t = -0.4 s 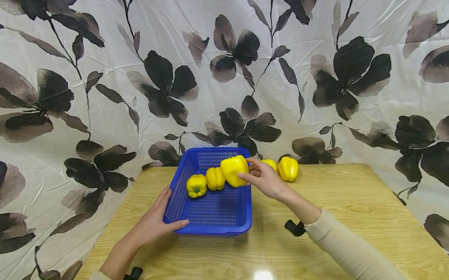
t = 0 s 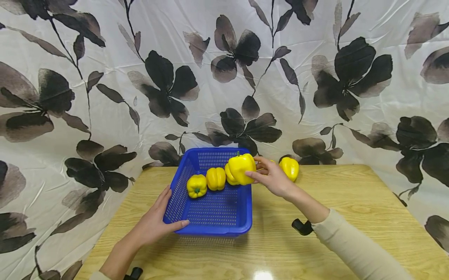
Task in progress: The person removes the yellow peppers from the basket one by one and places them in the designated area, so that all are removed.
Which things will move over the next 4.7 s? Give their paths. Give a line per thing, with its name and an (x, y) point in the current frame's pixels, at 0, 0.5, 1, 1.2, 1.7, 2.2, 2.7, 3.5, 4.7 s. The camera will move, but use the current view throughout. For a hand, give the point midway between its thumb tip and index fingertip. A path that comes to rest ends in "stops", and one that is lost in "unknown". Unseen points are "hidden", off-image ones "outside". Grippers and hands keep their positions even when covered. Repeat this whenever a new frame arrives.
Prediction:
yellow bell pepper: (243, 169) (254, 165) (264, 161) (269, 161) (280, 160) (289, 159) (298, 162) (310, 166) (311, 170)
right hand: (242, 165) (252, 162) (264, 158) (268, 158) (278, 157) (287, 156) (296, 159) (309, 163) (308, 167)

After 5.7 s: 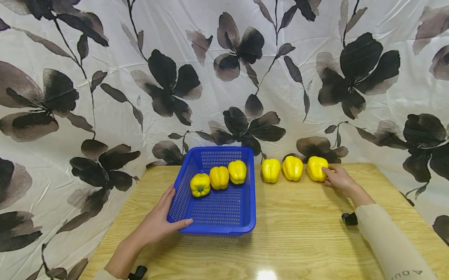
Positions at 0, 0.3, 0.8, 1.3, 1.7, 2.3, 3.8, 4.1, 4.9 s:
right hand: (316, 166) (317, 167) (322, 168) (325, 167) (311, 166) (285, 166) (234, 167) (228, 166) (226, 166)

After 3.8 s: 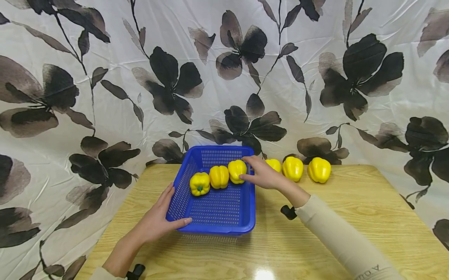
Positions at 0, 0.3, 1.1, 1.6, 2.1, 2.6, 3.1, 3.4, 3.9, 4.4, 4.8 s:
yellow bell pepper: (237, 171) (237, 171) (236, 172) (235, 175) (235, 176) (233, 169) (231, 164) (231, 161) (236, 157) (245, 157) (250, 159)
right hand: (234, 167) (229, 165) (226, 166) (225, 172) (223, 173) (223, 167) (224, 159) (225, 156) (232, 151) (241, 152) (246, 153)

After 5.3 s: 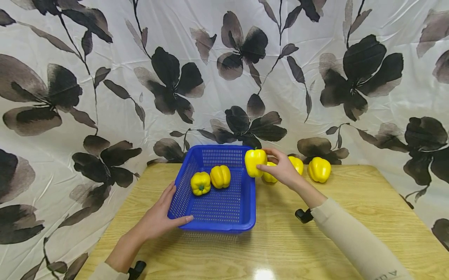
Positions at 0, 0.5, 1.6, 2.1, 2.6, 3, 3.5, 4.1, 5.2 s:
yellow bell pepper: (256, 163) (263, 169) (274, 187) (273, 192) stops
right hand: (252, 157) (259, 162) (270, 180) (269, 185) (270, 186) (268, 187) (269, 185) (272, 180) (233, 175)

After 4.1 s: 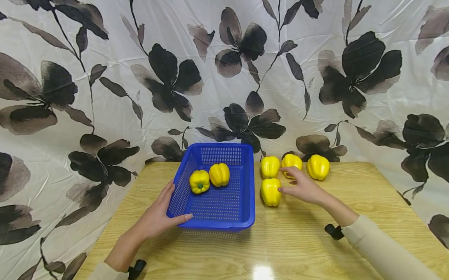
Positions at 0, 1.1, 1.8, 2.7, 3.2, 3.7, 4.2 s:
yellow bell pepper: (219, 174) (219, 174) (219, 175) (218, 175) (218, 179) (218, 177) (219, 164)
right hand: (271, 178) (232, 173) (211, 172) (209, 174) (210, 176) (210, 172) (213, 159)

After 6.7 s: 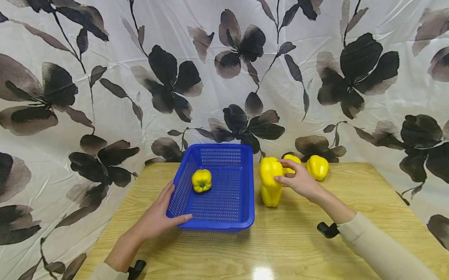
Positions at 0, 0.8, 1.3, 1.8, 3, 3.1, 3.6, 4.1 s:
yellow bell pepper: (272, 173) (289, 182) (294, 189) (294, 191) (300, 191) stops
right hand: (268, 169) (285, 175) (289, 182) (289, 184) (295, 186) (295, 186) (299, 182) (293, 176)

